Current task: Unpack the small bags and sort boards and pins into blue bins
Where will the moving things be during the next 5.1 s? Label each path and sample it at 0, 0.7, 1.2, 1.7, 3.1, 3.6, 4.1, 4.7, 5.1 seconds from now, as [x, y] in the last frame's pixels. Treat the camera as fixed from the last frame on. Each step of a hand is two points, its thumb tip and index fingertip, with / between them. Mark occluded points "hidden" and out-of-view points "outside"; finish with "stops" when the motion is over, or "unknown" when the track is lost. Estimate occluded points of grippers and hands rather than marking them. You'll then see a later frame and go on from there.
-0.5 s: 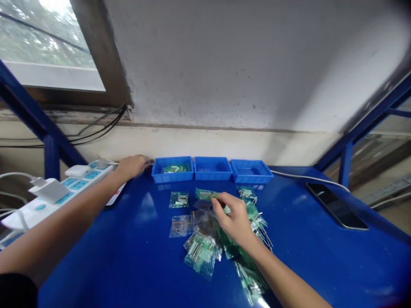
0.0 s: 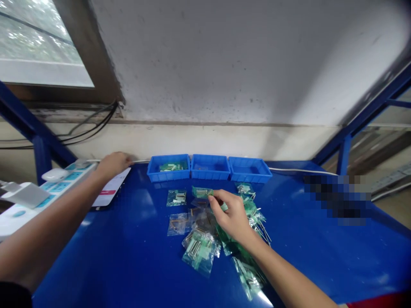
metal pin: hidden hidden hidden hidden hidden [270, 286] [270, 286] [284, 307] [243, 272]
right hand: [211, 197]/[207, 203] [211, 198]/[206, 201] [210, 198]/[206, 200] [210, 198]/[205, 200] [234, 274]/[231, 233] [304, 186]/[319, 184] [306, 191]/[316, 185] [307, 192]/[317, 186] [304, 175]/[305, 174]

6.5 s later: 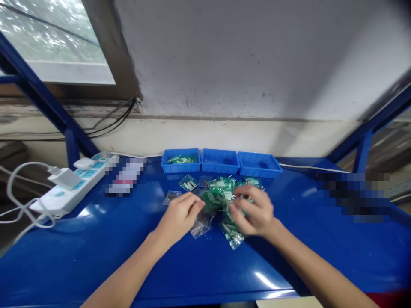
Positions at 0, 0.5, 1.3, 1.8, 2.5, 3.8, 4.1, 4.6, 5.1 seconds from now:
clear bag of copper pins: [171, 198] [174, 197] [213, 189] [217, 189] [210, 195] [219, 161] [219, 161] [219, 161] hidden
small bag with green board: [188, 183] [188, 183] [188, 183] [188, 183] [188, 183] [185, 180] [200, 189] [201, 188] [214, 163]
left hand: [199, 200]/[199, 209] [169, 196]/[171, 197] unknown
right hand: [235, 202]/[236, 208] [240, 177]/[249, 189] [220, 190]/[221, 196] [222, 197]/[222, 196] [216, 195]/[213, 197] [212, 182]/[207, 190] [206, 192]/[207, 191] [215, 194]/[206, 194] [220, 167]/[217, 166]

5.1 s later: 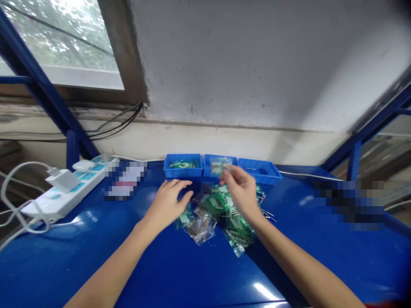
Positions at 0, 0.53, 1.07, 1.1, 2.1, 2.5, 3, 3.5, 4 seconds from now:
small bag with green board: [220, 167] [184, 162] hidden hidden hidden hidden hidden hidden hidden
clear bag of copper pins: hidden [200, 197] [208, 192] [207, 192] [264, 146] [226, 165] hidden hidden hidden
clear bag of copper pins: hidden hidden [190, 185] [190, 185] [192, 189] [192, 185] [206, 187] [206, 196] [291, 147]
left hand: [191, 193]/[193, 185] [180, 200]/[179, 200] [196, 198]/[199, 200] [198, 200]/[202, 202] [192, 190]/[191, 186] [189, 187]/[189, 188] [204, 200]/[206, 199] [200, 201]/[204, 199] [188, 208]/[188, 197]
right hand: [226, 170]/[222, 170] [204, 185]/[202, 185] [209, 189]/[206, 197] [209, 189]/[206, 196] [259, 153]/[258, 148] [226, 180]/[226, 176] [215, 190]/[209, 191] [213, 189]/[208, 205] [294, 149]/[302, 147]

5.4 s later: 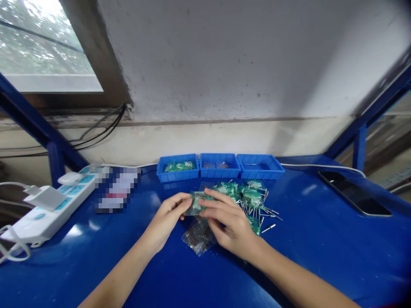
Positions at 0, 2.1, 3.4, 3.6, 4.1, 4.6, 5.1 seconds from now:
small bag with green board: [198, 204] [181, 166] hidden hidden hidden hidden hidden
small bag with green board: hidden [219, 204] [204, 207] [206, 197] [178, 166] hidden hidden
clear bag of copper pins: hidden hidden hidden hidden [208, 215] [201, 213] [202, 199]
right hand: [211, 217]/[199, 218] [223, 203]/[218, 202] [210, 210]/[212, 221] [214, 197]/[216, 206] [199, 186]/[198, 182] [205, 204]/[202, 205] [206, 202]/[207, 203]

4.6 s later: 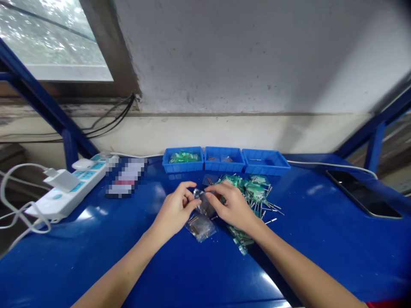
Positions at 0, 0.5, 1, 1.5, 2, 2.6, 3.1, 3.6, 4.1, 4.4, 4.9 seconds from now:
clear bag of copper pins: [204, 202] [206, 189] [206, 195] [281, 140] [221, 159] hidden hidden hidden hidden hidden hidden
clear bag of copper pins: hidden hidden hidden [211, 201] [209, 200] [203, 198] [208, 190] [220, 158] hidden hidden hidden
left hand: [198, 201]/[197, 191] [202, 199]/[205, 198] [198, 199]/[200, 199] [204, 207]/[198, 197] [198, 198]/[197, 201] [193, 187]/[200, 197] [202, 201]/[205, 199] [196, 202]/[196, 198] [196, 194]/[199, 191] [198, 192]/[200, 193] [197, 198]/[200, 195]
right hand: [208, 194]/[205, 195] [209, 192]/[210, 193] [207, 198]/[202, 193] [266, 152]/[269, 143] [213, 187]/[210, 188] [214, 198]/[204, 198] [216, 184]/[213, 189] [226, 175]/[226, 171] [209, 186]/[205, 197] [213, 188]/[208, 190] [209, 189]/[206, 201]

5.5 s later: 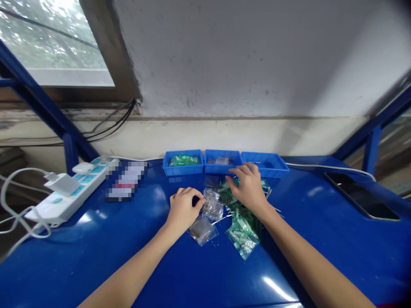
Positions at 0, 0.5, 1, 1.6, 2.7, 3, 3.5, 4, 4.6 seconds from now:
clear bag of copper pins: [211, 203] [210, 194] [203, 191] [262, 148] [223, 160] hidden hidden hidden hidden
clear bag of copper pins: hidden hidden hidden [208, 205] [206, 198] [211, 198] [284, 133] [221, 161] hidden
clear bag of copper pins: hidden hidden hidden hidden hidden hidden [209, 204] [208, 198] [203, 195]
left hand: [202, 198]/[202, 200] [202, 202]/[205, 205] [195, 192]/[196, 194] [210, 211]/[206, 200] [196, 192]/[199, 197] [201, 202]/[205, 203] [203, 205]/[198, 194] [196, 200]/[200, 204] [195, 193]/[203, 194]
right hand: [228, 173]/[227, 169] [209, 188]/[209, 198] [215, 197]/[205, 195] [259, 156]/[260, 150] [212, 202]/[206, 203] [209, 194]/[206, 203] [273, 146]/[277, 142] [221, 189]/[218, 191] [215, 198]/[206, 197]

